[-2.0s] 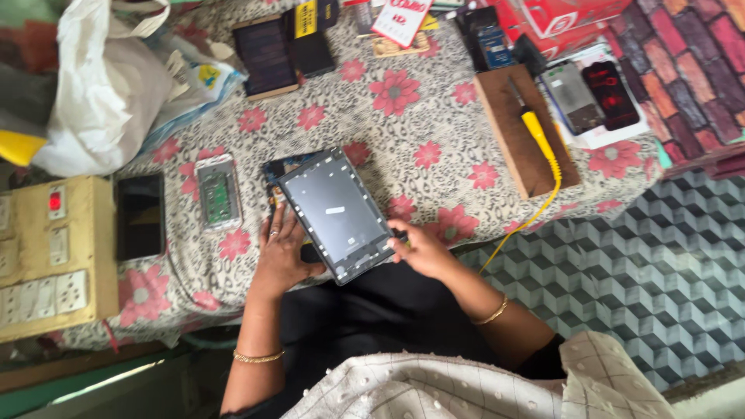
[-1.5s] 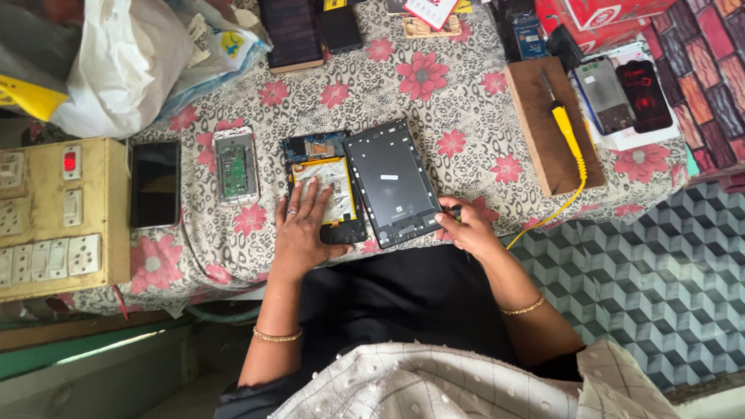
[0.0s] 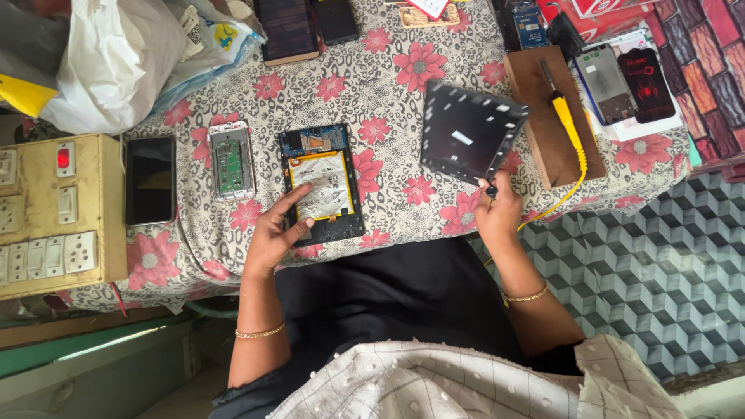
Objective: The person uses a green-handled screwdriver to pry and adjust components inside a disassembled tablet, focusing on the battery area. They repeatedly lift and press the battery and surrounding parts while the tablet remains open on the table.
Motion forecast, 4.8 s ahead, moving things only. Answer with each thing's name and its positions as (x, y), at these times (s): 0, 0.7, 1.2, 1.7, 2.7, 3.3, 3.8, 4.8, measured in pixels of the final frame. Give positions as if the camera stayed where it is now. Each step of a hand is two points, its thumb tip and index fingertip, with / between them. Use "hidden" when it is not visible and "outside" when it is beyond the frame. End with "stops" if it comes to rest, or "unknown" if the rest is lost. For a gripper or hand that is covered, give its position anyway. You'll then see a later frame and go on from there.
black tablet back cover: (470, 134) (514, 96) (467, 104) (467, 104) (467, 104) (467, 104) (467, 104) (438, 133)
green-handled screwdriver: (491, 192) (520, 178) (497, 166) (419, 189) (610, 200) (431, 172) (684, 176) (484, 164)
left hand: (314, 224)/(309, 188) (314, 223)/(310, 192) (313, 223)/(310, 194) (313, 224)/(310, 194) (313, 224)/(310, 194) (308, 223)/(307, 198) (311, 224)/(310, 200) (338, 223)/(320, 193)
right hand: (483, 182)/(490, 178) (499, 166)/(497, 159) (482, 165)/(499, 142) (411, 195)/(412, 178) (588, 208)/(583, 193) (429, 180)/(429, 169) (654, 171)/(672, 156) (477, 166)/(478, 143)

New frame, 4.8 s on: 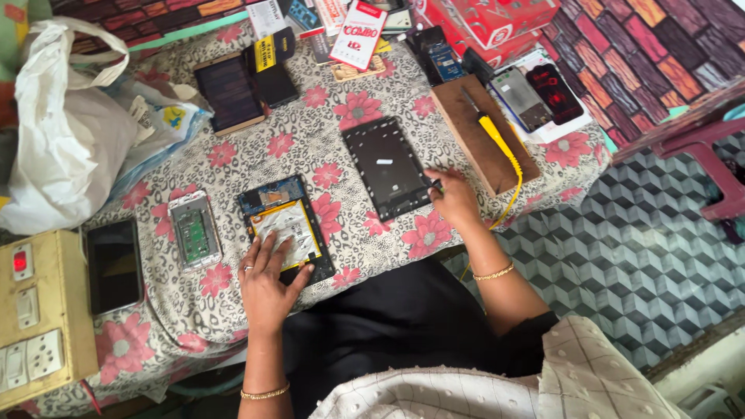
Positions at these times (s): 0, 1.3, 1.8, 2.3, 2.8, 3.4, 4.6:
black tablet back cover: (388, 168) (376, 185) (379, 178) stops
green-handled screwdriver: (436, 186) (430, 205) (436, 143) (450, 145) (462, 126) stops
left hand: (309, 267)/(287, 242) (301, 263)/(285, 244) (303, 260)/(288, 239) (300, 256)/(286, 236) stops
right hand: (431, 190)/(427, 170) (421, 210)/(418, 190) (432, 179)/(435, 143) (448, 179)/(455, 156) (465, 157)/(467, 137) (478, 151)/(471, 136) (471, 156)/(463, 143)

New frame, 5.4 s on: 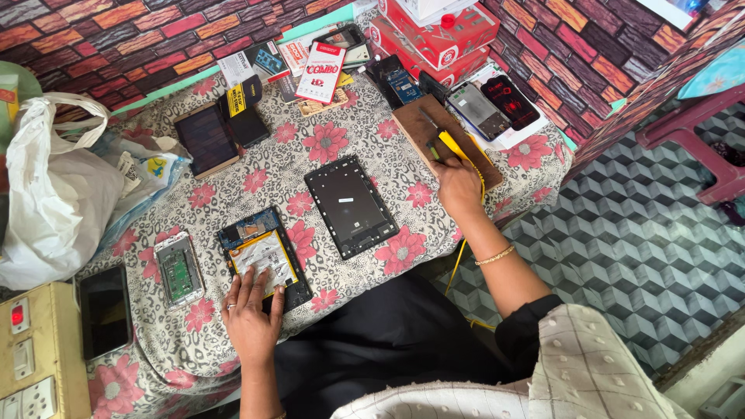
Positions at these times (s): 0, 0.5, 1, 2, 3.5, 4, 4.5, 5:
green-handled screwdriver: (435, 154) (442, 168) stops
yellow toothbrush: hidden hidden hidden hidden (368, 220) (366, 225) (365, 232) (376, 236)
right hand: (442, 176)/(433, 163) (465, 154)/(466, 140) (483, 152)/(486, 147) (487, 158)/(486, 148) (391, 221)/(376, 217) (388, 227)/(374, 226) (384, 232)/(371, 230) (397, 237)/(383, 236)

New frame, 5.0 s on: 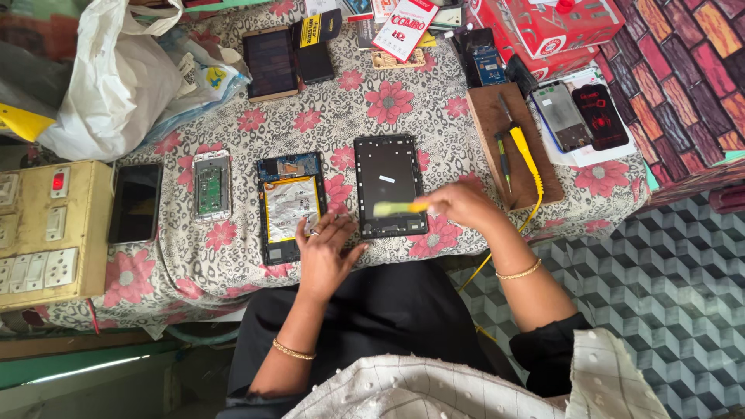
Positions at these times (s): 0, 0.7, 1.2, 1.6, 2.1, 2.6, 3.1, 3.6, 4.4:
yellow toothbrush: (410, 207) (451, 214) (436, 151) (434, 207) (389, 217) (391, 150) (435, 155) (434, 160) (442, 215)
right hand: (430, 215)/(416, 209) (472, 221)/(457, 214) (456, 158)/(445, 150) (455, 208)/(442, 201) (410, 212)/(397, 207) (414, 158)/(403, 150) (452, 172)/(444, 156) (452, 177)/(443, 165) (465, 210)/(452, 203)

